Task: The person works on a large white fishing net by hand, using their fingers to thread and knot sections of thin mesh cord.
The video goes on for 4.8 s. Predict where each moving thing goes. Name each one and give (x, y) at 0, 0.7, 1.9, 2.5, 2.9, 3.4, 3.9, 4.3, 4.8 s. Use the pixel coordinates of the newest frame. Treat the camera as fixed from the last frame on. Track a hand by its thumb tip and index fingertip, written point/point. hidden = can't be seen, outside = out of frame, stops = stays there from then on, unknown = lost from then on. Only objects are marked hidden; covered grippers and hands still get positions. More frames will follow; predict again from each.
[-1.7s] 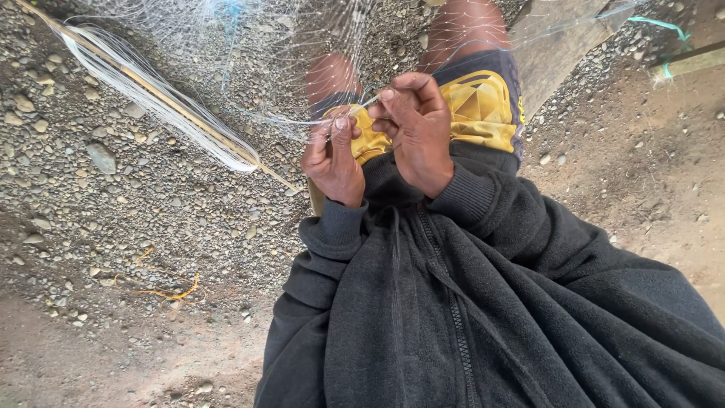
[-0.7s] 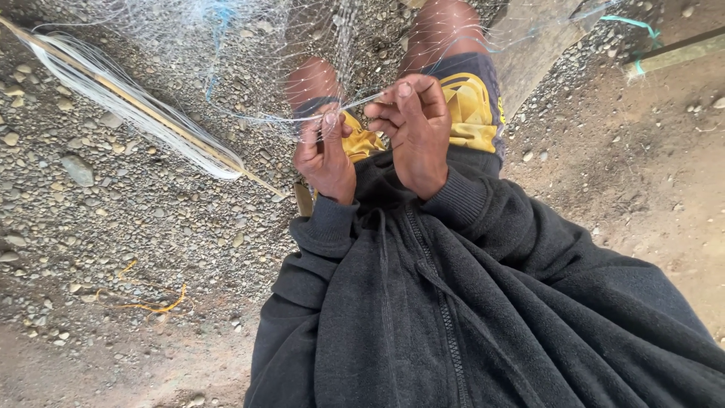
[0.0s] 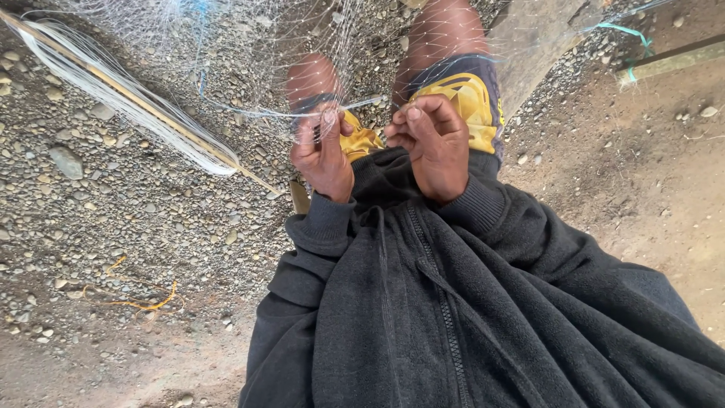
left hand: (331, 114)/(339, 116) (321, 116)/(325, 122) (317, 122)/(320, 121) (331, 134)/(324, 122) (322, 124)/(320, 122) (336, 129)/(331, 134) (322, 130)/(327, 141) (323, 129)/(326, 142) (318, 126)/(324, 124)
right hand: (414, 108)/(411, 105) (400, 116)/(400, 115) (417, 117)/(414, 116) (423, 120)/(418, 119) (434, 122)/(432, 119) (435, 104)/(433, 104) (442, 98)/(439, 97) (444, 94)/(440, 99) (443, 109)/(439, 111)

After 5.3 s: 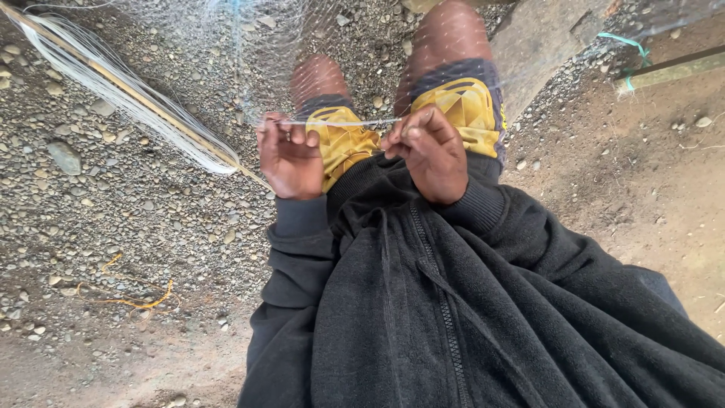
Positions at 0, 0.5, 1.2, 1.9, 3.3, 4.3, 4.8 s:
white fishing net: (283, 51) (214, 62) (99, 82) (240, 17) outside outside outside
left hand: (268, 125)/(274, 119) (184, 151)/(191, 151) (42, 201)/(53, 190) (355, 101)/(352, 89) (348, 108)/(355, 107) (200, 122)/(209, 115) (140, 137)/(149, 128)
right hand: (412, 131)/(408, 129) (378, 126)/(373, 101) (364, 101)/(348, 100) (374, 93)/(363, 88) (408, 79)/(405, 75) (398, 61)/(397, 55) (329, 105)/(330, 84)

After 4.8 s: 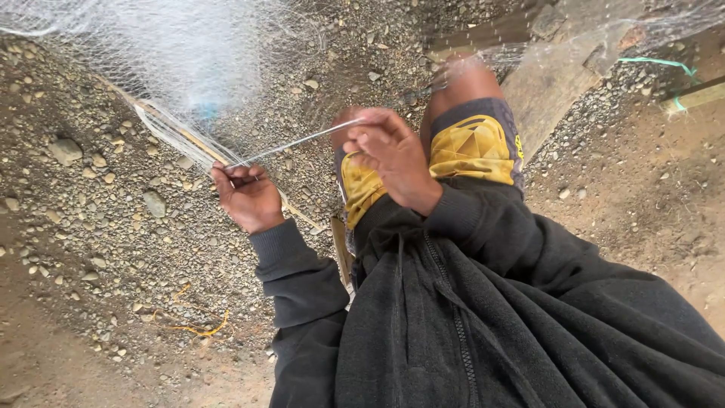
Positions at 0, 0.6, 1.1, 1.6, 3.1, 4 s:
white fishing net: (227, 57) (249, 49) (273, 56) (247, 60) (212, 75) (179, 52)
left hand: (211, 174)/(218, 166) (335, 165)/(320, 148) (340, 168)/(338, 151) (314, 148)/(313, 158) (220, 123)/(223, 139) (309, 150)/(257, 112)
right hand: (361, 135)/(361, 118) (349, 127)/(348, 123) (443, 106)/(444, 108) (373, 195)/(368, 150) (332, 136)/(300, 84) (303, 123)/(332, 123)

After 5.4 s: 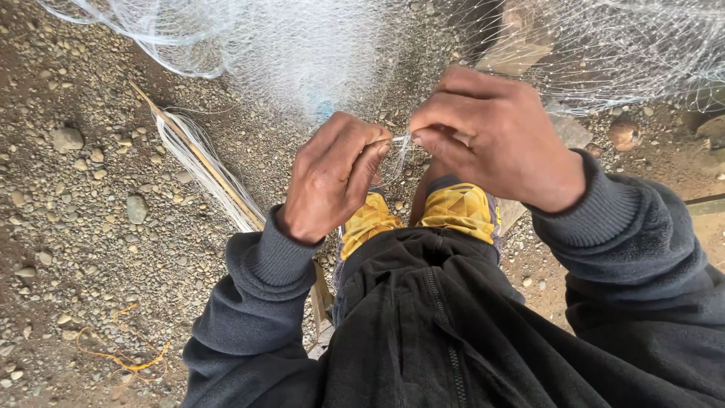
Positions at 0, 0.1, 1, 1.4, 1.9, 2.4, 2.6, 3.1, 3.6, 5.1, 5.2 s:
white fishing net: (346, 51) (346, 50) (360, 52) (360, 53) (343, 56) (325, 47) (325, 34) (362, 19) (374, 7) (344, 27) (348, 28)
left hand: (383, 142)/(383, 141) (386, 144)/(384, 142) (387, 148)/(387, 144) (388, 149)/(388, 145) (286, 125)/(286, 123) (251, 126)/(250, 124) (329, 163)/(317, 120) (378, 147)/(386, 139) (380, 146)/(379, 147) (415, 163)/(410, 134) (420, 160)/(418, 144)
right hand: (416, 131)/(419, 132) (416, 130)/(422, 132) (421, 137)/(424, 140) (421, 139)/(425, 143) (407, 128)/(394, 115) (395, 111)/(400, 116) (397, 132)/(403, 138) (442, 133)/(445, 135) (437, 135)/(439, 138) (437, 145)/(435, 138) (432, 159)/(429, 145)

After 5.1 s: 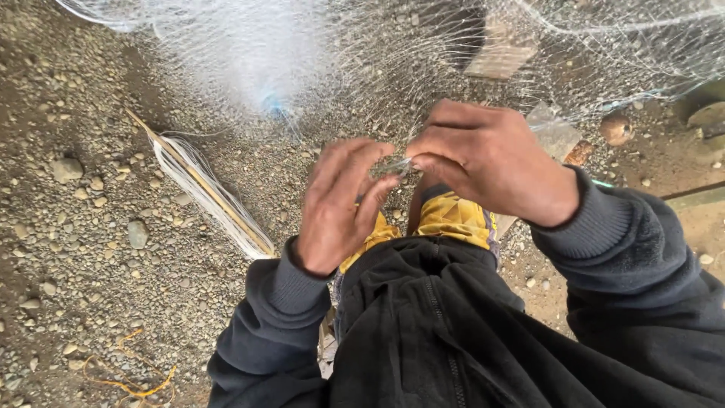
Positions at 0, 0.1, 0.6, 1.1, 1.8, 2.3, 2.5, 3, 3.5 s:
white fishing net: (317, 57) (321, 58) (343, 59) (348, 69) (306, 72) (296, 57) (318, 61) (304, 68) (324, 65)
left hand: (396, 179)/(388, 152) (401, 176)/(397, 161) (374, 177)/(375, 171) (360, 178)/(355, 176) (224, 177)/(220, 173) (375, 193)/(360, 155) (376, 173)/(375, 167) (353, 172)/(355, 172) (362, 176)/(366, 176)
right hand: (416, 161)/(413, 154) (410, 174)/(407, 161) (418, 162)/(422, 167) (397, 164)/(403, 164) (371, 165)/(363, 148) (375, 163)/(381, 161) (402, 171)/(397, 159) (422, 149)/(428, 152) (392, 167)/(394, 163)

